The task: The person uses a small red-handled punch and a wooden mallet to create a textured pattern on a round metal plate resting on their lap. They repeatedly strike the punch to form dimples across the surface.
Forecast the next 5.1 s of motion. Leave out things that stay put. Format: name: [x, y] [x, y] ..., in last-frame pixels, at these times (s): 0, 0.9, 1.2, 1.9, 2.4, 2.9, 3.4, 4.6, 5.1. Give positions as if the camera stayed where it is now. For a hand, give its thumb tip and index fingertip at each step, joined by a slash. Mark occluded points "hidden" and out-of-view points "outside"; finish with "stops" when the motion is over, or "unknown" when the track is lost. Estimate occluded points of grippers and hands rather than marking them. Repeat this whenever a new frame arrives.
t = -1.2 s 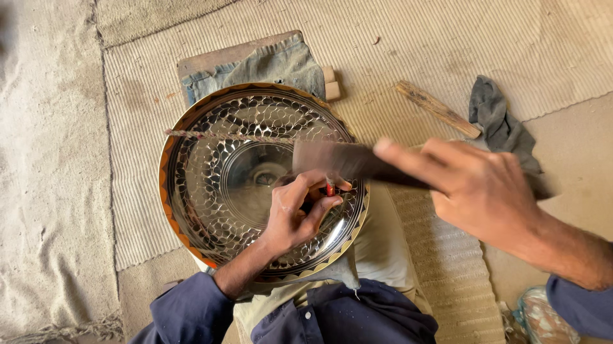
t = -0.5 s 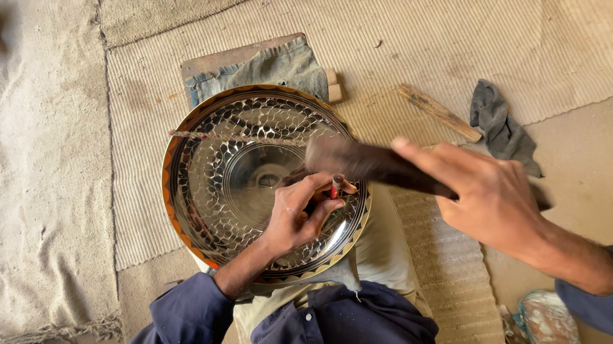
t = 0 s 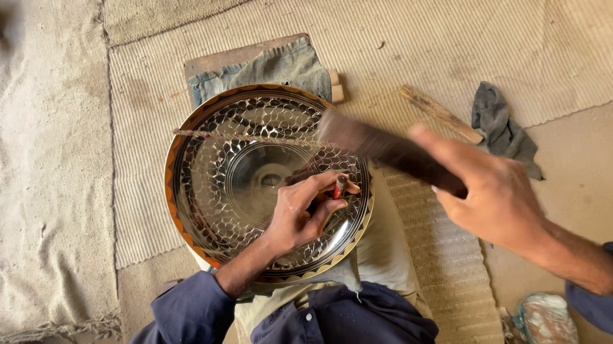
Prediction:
dark wooden mallet: [417, 162] [417, 167] [437, 158] [437, 206] [432, 207] [465, 168] [423, 183] [407, 184] [419, 168]
small red-handled punch: [338, 190] [340, 193] [343, 192] [297, 174] [326, 209] [330, 215] stops
left hand: [342, 205]/[342, 177] [342, 207]/[342, 180] [341, 207]/[343, 184] [308, 186]/[305, 159] [333, 231]/[328, 195] [333, 232]/[333, 196] [336, 230]/[339, 197] stops
right hand: [434, 182]/[426, 129] [437, 187]/[428, 137] [439, 188]/[433, 139] [407, 221]/[424, 199] [404, 243]/[418, 222] [431, 220]/[444, 165] [438, 217]/[422, 160] [430, 206]/[408, 148] [438, 207]/[408, 154]

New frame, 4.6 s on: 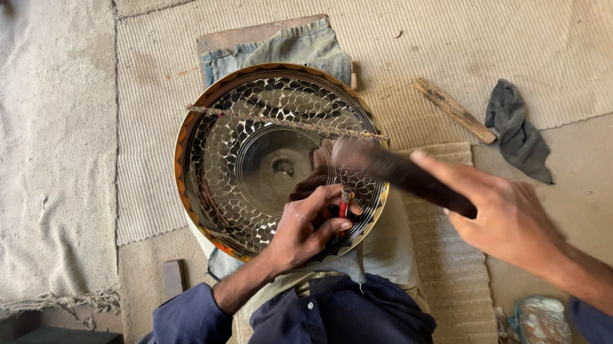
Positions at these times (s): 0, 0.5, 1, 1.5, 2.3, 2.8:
dark wooden mallet: [421, 182] [435, 166] [439, 186] [453, 214] [565, 243] [458, 170]
small red-handled punch: [343, 206] [344, 207] [309, 178] [327, 174] [354, 189] [354, 186]
left hand: [347, 222]/[347, 190] [348, 223]/[347, 191] [321, 190]/[319, 164] [334, 191]/[331, 159] [350, 205]/[360, 174] [348, 202]/[361, 171]
right hand: [444, 206]/[427, 144] [451, 207]/[425, 151] [428, 216]/[449, 170] [409, 245]/[433, 219] [480, 232]/[570, 218] [453, 207]/[451, 160]

